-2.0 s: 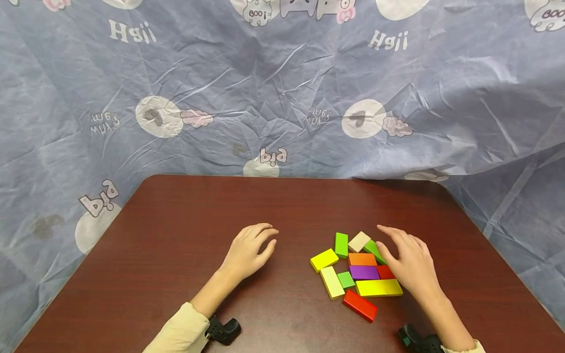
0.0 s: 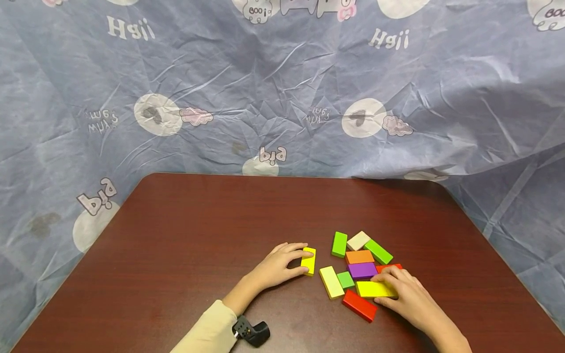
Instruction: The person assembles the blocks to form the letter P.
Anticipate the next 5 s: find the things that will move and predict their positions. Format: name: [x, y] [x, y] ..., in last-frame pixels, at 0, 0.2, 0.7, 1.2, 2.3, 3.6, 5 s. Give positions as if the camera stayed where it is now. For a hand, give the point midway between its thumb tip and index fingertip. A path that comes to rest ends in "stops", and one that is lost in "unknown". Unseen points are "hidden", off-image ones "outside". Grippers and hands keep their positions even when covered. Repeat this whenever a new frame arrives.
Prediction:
short yellow block: [308, 261] [309, 262] [302, 254] [302, 255] [292, 252] stops
long yellow block: [379, 289] [381, 287] [337, 281] [307, 297] [295, 289] stops
green rectangular block: [339, 244] [339, 244] [339, 244] [339, 244] [339, 244] [339, 244] [288, 230]
left hand: [317, 263] [317, 262] [311, 254] [310, 253] [300, 255] [299, 260] [302, 279]
right hand: [380, 292] [380, 290] [340, 285] [304, 292] [295, 286] [300, 279] [294, 241]

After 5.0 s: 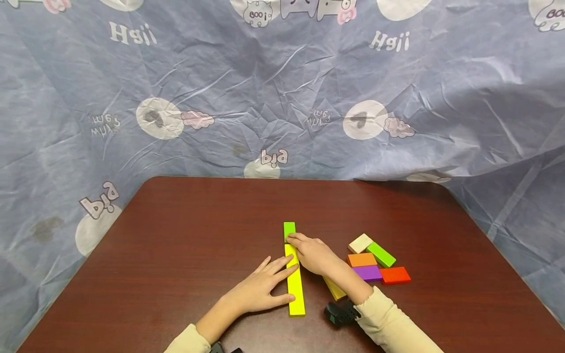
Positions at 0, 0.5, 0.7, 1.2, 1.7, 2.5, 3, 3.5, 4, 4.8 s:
cream wooden block: [360, 243] [360, 243] [360, 243] [360, 243] [360, 243] [339, 239] [318, 239] [316, 223] [296, 212] [295, 216]
right hand: [296, 244] [296, 248] [298, 248] [303, 247] [342, 239] [337, 244] [323, 250] [319, 233] [303, 222] [301, 228]

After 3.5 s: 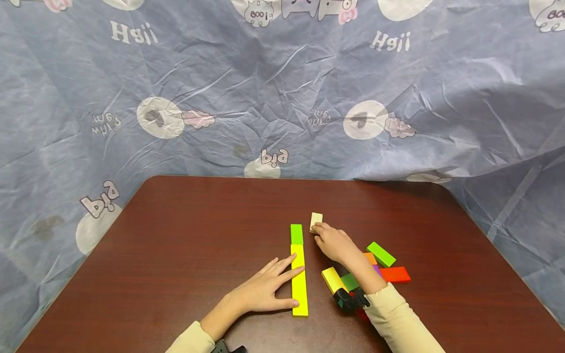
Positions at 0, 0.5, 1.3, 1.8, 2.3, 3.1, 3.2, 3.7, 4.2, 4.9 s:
cream wooden block: [316, 223] [297, 212] [295, 216] stops
pale yellow block: [333, 280] [333, 280] [333, 280] [333, 280] [333, 280] [331, 284] [330, 281] [327, 273] [320, 258] [321, 224]
right hand: [320, 233] [303, 222] [301, 228] [302, 227] [322, 236] [337, 279] [337, 277] [333, 281] [328, 275] [324, 238]

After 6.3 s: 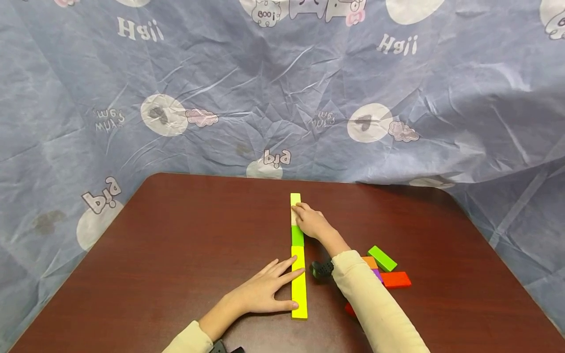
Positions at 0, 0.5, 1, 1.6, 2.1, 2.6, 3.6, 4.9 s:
short yellow block: [298, 259] [300, 262] [304, 270] stops
long yellow block: [299, 295] [301, 299] [305, 309] stops
orange block: hidden hidden hidden hidden hidden [360, 264] [331, 249] [332, 223]
right hand: [299, 211] [302, 214] [305, 219] [320, 228] [348, 251] [363, 266] [338, 262] [334, 232]

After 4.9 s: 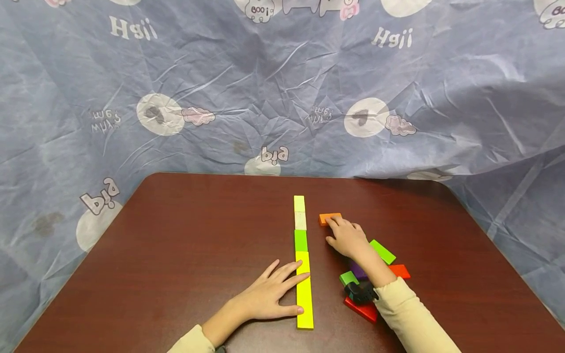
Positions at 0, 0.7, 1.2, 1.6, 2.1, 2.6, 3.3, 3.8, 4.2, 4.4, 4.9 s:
orange block: [330, 219] [314, 200] stops
green rectangular block: [382, 251] [382, 251] [382, 251] [382, 251] [377, 249] [371, 245] [330, 240] [338, 219] [338, 208] stops
right hand: [332, 228] [318, 205] [319, 206] [338, 215] [374, 242] [373, 243] [331, 238] [345, 220] [346, 208] stops

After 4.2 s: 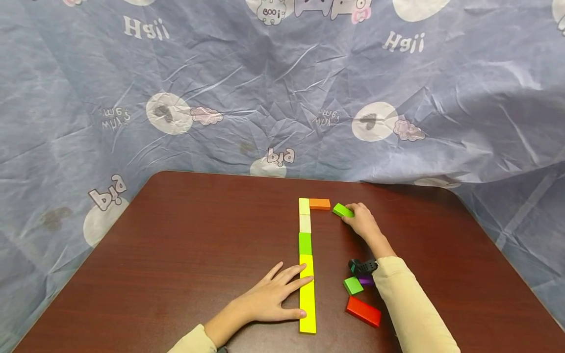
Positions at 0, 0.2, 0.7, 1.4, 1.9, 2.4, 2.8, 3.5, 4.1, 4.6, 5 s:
purple block: [365, 280] [365, 280] [365, 280] [365, 280] [370, 271] [355, 246] [357, 247] [357, 249] [357, 246] [358, 246] [364, 239]
right hand: [352, 212] [351, 210] [350, 209] [367, 252] [368, 273] [356, 246] [357, 246] [361, 250] [363, 247] [363, 244] [372, 239]

